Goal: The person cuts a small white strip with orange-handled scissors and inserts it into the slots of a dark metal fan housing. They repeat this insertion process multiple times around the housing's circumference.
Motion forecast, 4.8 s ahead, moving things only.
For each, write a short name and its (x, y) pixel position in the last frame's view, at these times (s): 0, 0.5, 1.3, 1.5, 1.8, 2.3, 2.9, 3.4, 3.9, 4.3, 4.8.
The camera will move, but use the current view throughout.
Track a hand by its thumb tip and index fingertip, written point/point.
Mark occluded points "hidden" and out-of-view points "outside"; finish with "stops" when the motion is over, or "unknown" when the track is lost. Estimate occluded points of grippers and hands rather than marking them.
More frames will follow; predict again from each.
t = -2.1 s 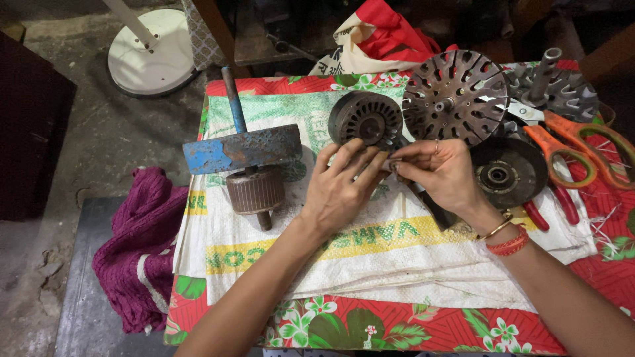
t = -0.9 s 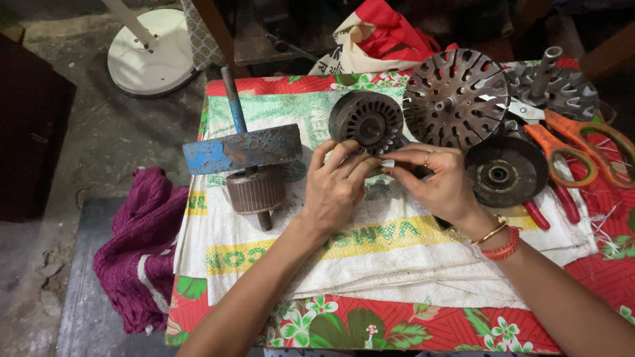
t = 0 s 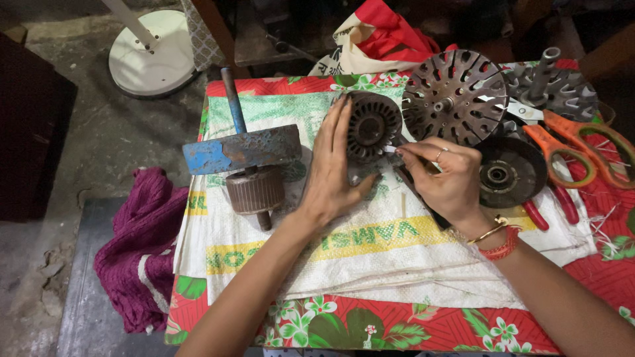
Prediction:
left hand: (376, 178)/(346, 100) (357, 166)/(346, 104) (367, 158)/(343, 103) (370, 159)/(346, 103) (372, 168)/(348, 103) (367, 165)/(347, 100) (368, 166)/(346, 100) (376, 165)/(349, 99) (373, 168)/(350, 101) (375, 167)/(352, 102) (360, 139)/(342, 99)
right hand: (405, 151)/(406, 143) (392, 158)/(394, 149) (387, 159)/(390, 156) (382, 157)/(387, 155) (380, 156)/(388, 154) (389, 160)/(390, 149) (389, 163)/(390, 155) (386, 159)/(385, 151) (386, 158)/(384, 151) (385, 158)/(383, 151) (400, 164)/(404, 154)

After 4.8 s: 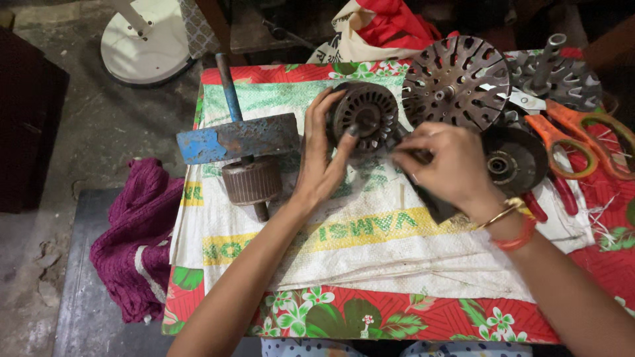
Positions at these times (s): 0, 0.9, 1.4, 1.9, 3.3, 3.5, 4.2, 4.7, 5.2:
small white strip: hidden (397, 146) (402, 139) (405, 137) (386, 146) (386, 146) (381, 149) (378, 150) (385, 152)
left hand: (355, 131)/(337, 90) (347, 134)/(326, 87) (342, 128)/(323, 97) (342, 125)/(324, 94) (362, 163)/(372, 147) (360, 162)/(372, 147) (361, 157)/(373, 147) (361, 157)/(368, 144) (364, 153)/(363, 148)
right hand: (396, 156)/(401, 146) (402, 135)/(400, 132) (415, 130)/(413, 126) (413, 126)/(411, 124) (390, 160)/(385, 135) (387, 159)/(379, 136) (387, 155)/(384, 143) (391, 152)/(388, 144) (386, 158)/(385, 146)

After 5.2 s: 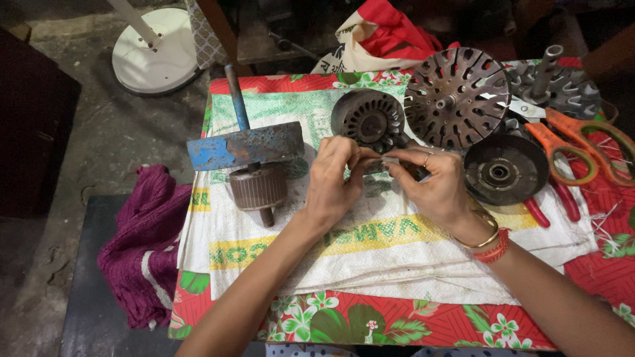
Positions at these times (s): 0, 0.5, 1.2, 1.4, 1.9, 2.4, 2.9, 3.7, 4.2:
small white strip: (389, 160) (388, 147) (394, 150) (392, 150) (392, 148) stops
left hand: (368, 160)/(367, 155) (357, 160)/(365, 150) (372, 156)/(330, 97) (371, 155)/(331, 96) (371, 153)/(331, 97) (371, 154)/(332, 97) (373, 155)/(321, 96) (370, 155)/(328, 99) (369, 156)/(329, 100)
right hand: (390, 165)/(389, 153) (397, 153)/(398, 144) (388, 153)/(393, 146) (386, 154)/(393, 147) (397, 158)/(402, 146) (396, 156)/(400, 143) (398, 153)/(400, 144) stops

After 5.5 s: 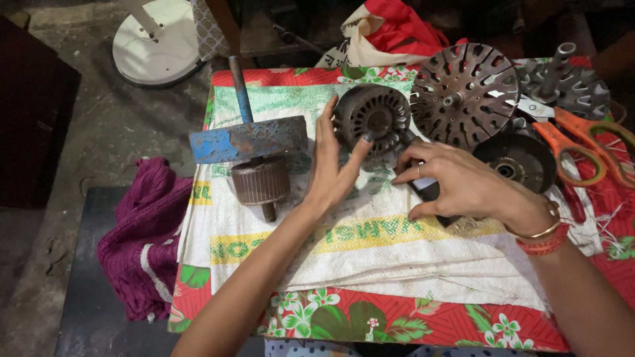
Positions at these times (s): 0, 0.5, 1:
left hand: (367, 140)/(331, 95) (353, 129)/(341, 95) (350, 128)/(336, 102)
right hand: (411, 219)/(394, 184) (405, 167)/(402, 159) (431, 130)/(421, 136)

